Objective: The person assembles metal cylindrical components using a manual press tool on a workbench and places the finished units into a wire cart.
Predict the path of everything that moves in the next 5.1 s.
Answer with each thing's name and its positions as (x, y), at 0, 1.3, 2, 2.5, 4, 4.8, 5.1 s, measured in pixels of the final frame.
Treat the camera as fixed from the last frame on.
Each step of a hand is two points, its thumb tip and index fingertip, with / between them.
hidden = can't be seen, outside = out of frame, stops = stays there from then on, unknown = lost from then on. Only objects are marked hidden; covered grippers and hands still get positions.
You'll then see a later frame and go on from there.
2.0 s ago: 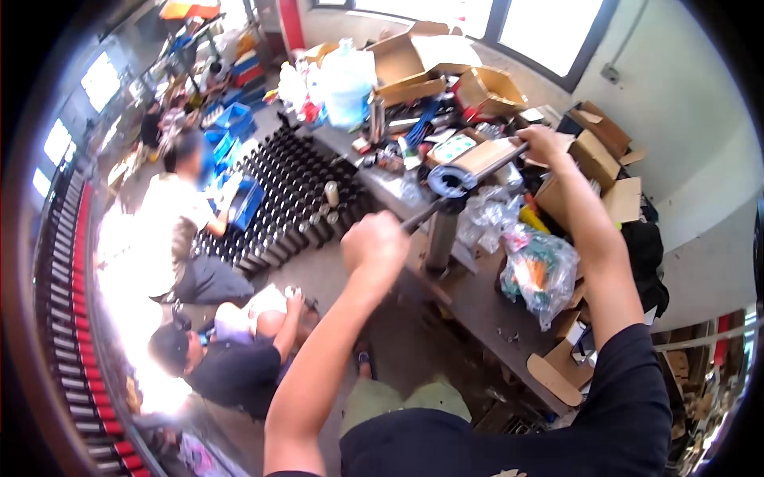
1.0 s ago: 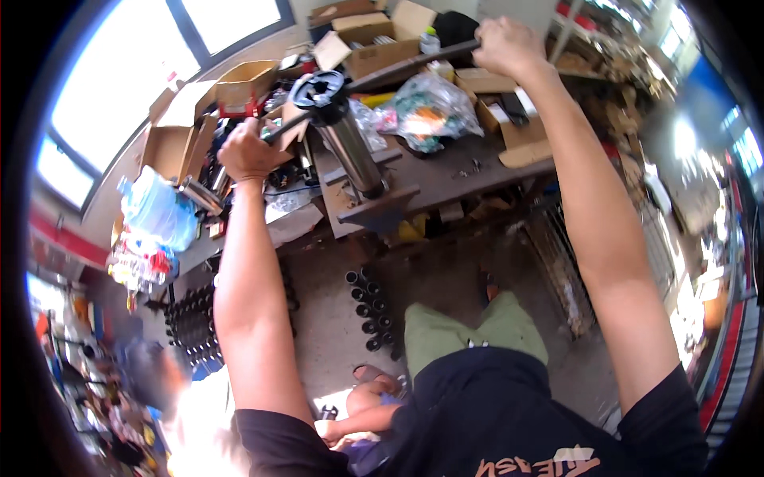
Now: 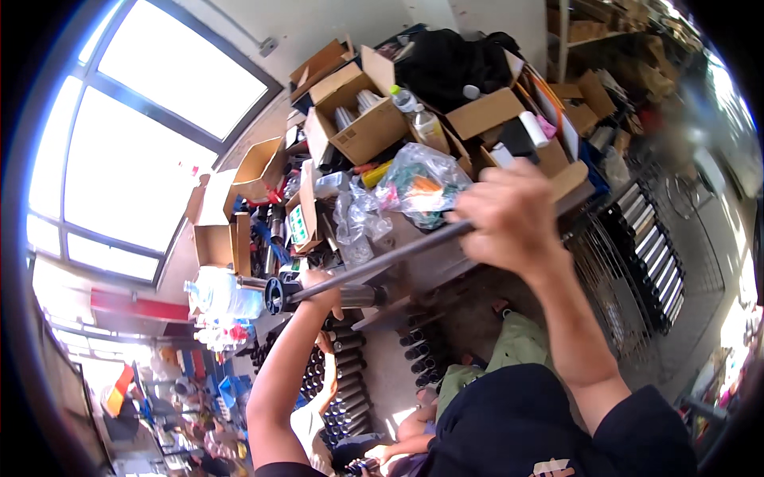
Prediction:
long dark steel rod: (382, 260) (438, 261) (435, 253) (442, 261) stops
steel cylinder with black end caps: (334, 295) (347, 343) (344, 333) (313, 348) (315, 336) (375, 355) (500, 308)
left hand: (341, 319)/(328, 284) (313, 351)/(353, 340) (319, 349)/(350, 324) (295, 366)/(312, 332) (287, 356)/(315, 333) (346, 356)/(371, 344) (479, 327)/(483, 317)
right hand: (463, 221)/(470, 222) (472, 281)/(477, 291) (474, 275)/(481, 278) (530, 289)/(535, 294) (518, 291)/(523, 294) (469, 364)/(464, 351) (517, 359)/(502, 357)

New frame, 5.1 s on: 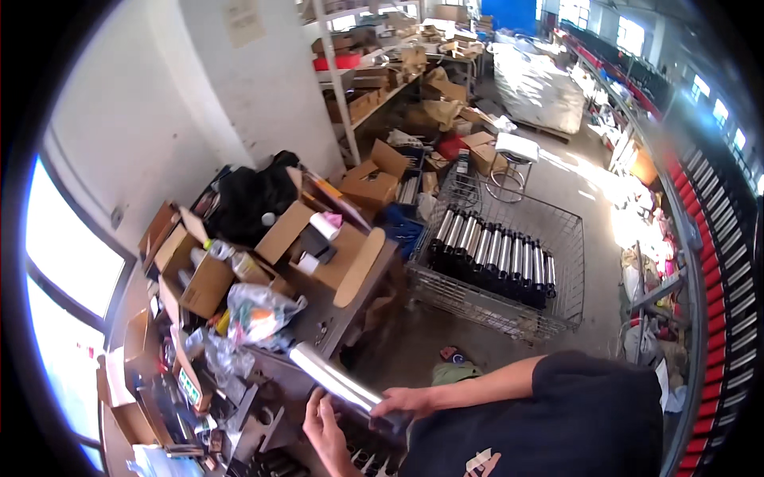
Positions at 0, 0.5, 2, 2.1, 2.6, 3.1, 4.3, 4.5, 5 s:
long dark steel rod: (301, 372) (301, 372) (301, 372) (301, 372) (301, 372) hidden (317, 349) (322, 349) (278, 374)
steel cylinder with black end caps: (340, 384) (497, 245) hidden hidden hidden hidden hidden hidden hidden
steel cylinder with black end caps: hidden hidden (402, 470) (402, 470) (402, 470) (402, 470) (219, 443) (218, 432) (227, 422)
right hand: (373, 413)/(367, 418) (487, 267)/(493, 274) (443, 313)/(448, 313) (444, 313)/(449, 313) (420, 339)/(424, 336) (365, 336)/(361, 327) (379, 342)/(393, 337) (395, 343)/(410, 338) (363, 360)/(378, 356)

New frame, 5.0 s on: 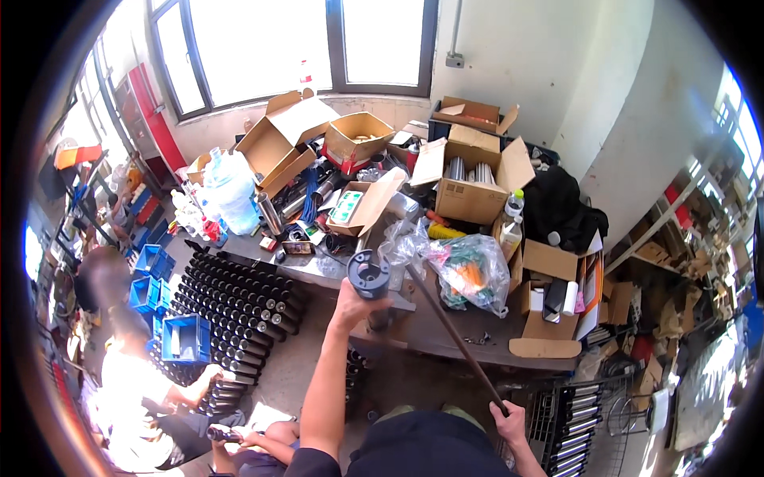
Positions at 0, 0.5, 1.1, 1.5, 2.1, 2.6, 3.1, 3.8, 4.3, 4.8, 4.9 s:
long dark steel rod: (456, 337) (415, 303) (352, 246) (430, 240) (289, 354) (298, 345) (306, 336) (396, 231) (355, 303) (310, 317) (324, 298)
steel cylinder with black end caps: (374, 296) (371, 288) (380, 304) (364, 293) (355, 288) (363, 286) (347, 289) (343, 292) (352, 294) stops
left hand: (390, 301)/(381, 276) (389, 289)/(377, 266) (416, 291)/(391, 275) (392, 279)/(364, 270) (383, 271)/(360, 262) (402, 275)/(380, 263) (372, 273)/(346, 269) (375, 278)/(349, 270) (288, 385)/(282, 380) (299, 392)/(278, 394) (306, 371)/(293, 377)
right hand: (493, 404)/(499, 413) (498, 381)/(505, 350) (265, 235)/(250, 238) (506, 280)/(504, 266) (388, 424)/(384, 419) (470, 171)/(473, 174) (406, 401)/(389, 409) (478, 252)/(483, 250) (398, 404)/(417, 419) (345, 285)/(346, 270) (372, 213)/(369, 196)

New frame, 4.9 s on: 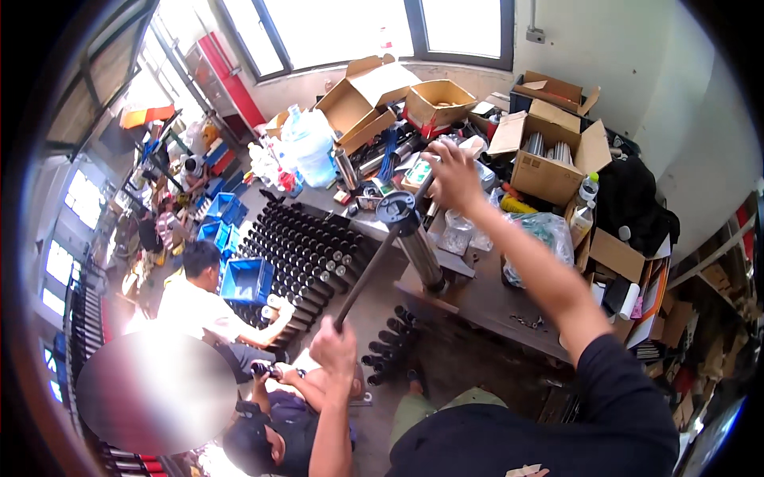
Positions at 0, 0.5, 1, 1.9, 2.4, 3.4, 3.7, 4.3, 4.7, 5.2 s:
long dark steel rod: (384, 247) (432, 206) (433, 231) (478, 275) (539, 335) (509, 327) (507, 345) (504, 348) (502, 336) (506, 280)
steel cylinder with black end caps: (417, 248) (417, 248) (417, 248) (411, 250) (412, 254) (418, 314) (399, 303) (405, 314) (403, 282) (427, 264)
left hand: (353, 317)/(340, 322) (368, 258)/(353, 261) (361, 192)/(355, 199) (414, 270)/(430, 246) (400, 274)/(405, 246) (396, 294)/(435, 315) (375, 290)/(420, 311) (378, 303)/(420, 302) (402, 274)/(423, 281) (451, 255)/(428, 238)
right hand: (444, 173)/(442, 156) (499, 160)/(504, 150) (537, 272)/(547, 273) (529, 303)/(528, 306) (549, 399)/(552, 407) (512, 384)/(513, 389) (504, 404)/(505, 409) (504, 402)/(504, 411) (509, 409)/(512, 422) (569, 336)/(577, 342)

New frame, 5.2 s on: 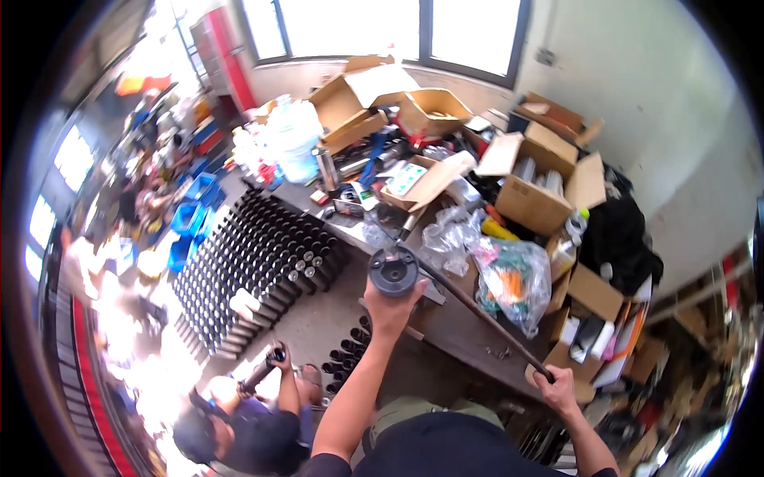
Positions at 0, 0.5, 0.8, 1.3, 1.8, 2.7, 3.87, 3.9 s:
long dark steel rod: (475, 310) (469, 260) (454, 267) (441, 284) (436, 314) (345, 342) (374, 232) (376, 232)
steel cylinder with black end caps: (392, 290) (395, 267) (389, 273) (382, 279) (383, 273) (388, 278) stops
left hand: (419, 283)/(396, 261) (413, 267)/(398, 252) (410, 263)/(392, 250) (404, 273)/(385, 256) (408, 265)/(389, 251) (296, 397)/(314, 409) (310, 292)/(292, 295) (311, 285)/(292, 288)
right hand: (535, 375)/(543, 381) (555, 291)/(564, 291) (556, 313)/(574, 310) (536, 343)/(557, 337) (458, 430)/(481, 439) (361, 339)/(366, 335) (448, 176)/(451, 163) (455, 181)/(458, 167)

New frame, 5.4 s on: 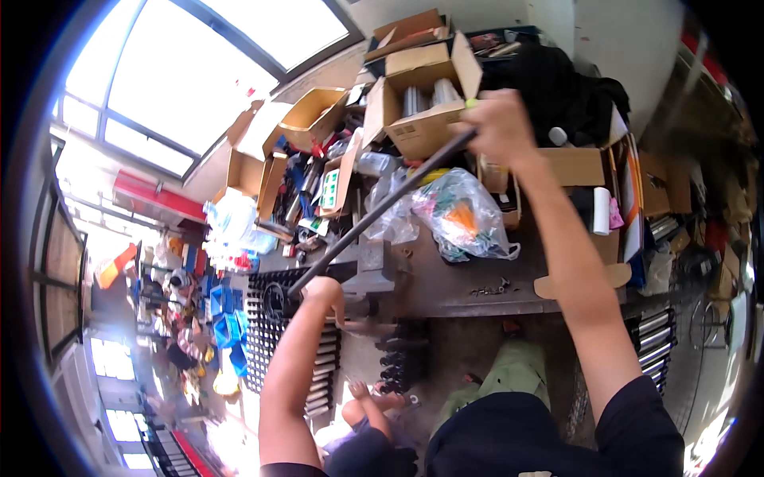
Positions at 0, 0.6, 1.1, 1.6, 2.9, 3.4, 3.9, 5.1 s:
long dark steel rod: (388, 203) (456, 277) (452, 284) (450, 282) (450, 281) (413, 245) (410, 233) (459, 272)
steel cylinder with black end caps: (328, 298) (369, 341) (327, 346) (332, 346) (375, 343) (340, 288) (340, 285) (331, 337)
left hand: (340, 328)/(324, 306) (335, 341)/(371, 340) (293, 354)/(319, 349) (293, 354)/(322, 348) (350, 344)/(372, 332) (322, 287)/(335, 286) (327, 287)/(352, 291) (297, 367)/(322, 334)
right hand: (455, 141)/(474, 142) (475, 328)/(482, 339) (464, 319)/(466, 325) (464, 325)/(467, 329) (511, 334)/(529, 341) (495, 244)/(510, 238) (493, 217)/(511, 215) (502, 311)/(514, 319)

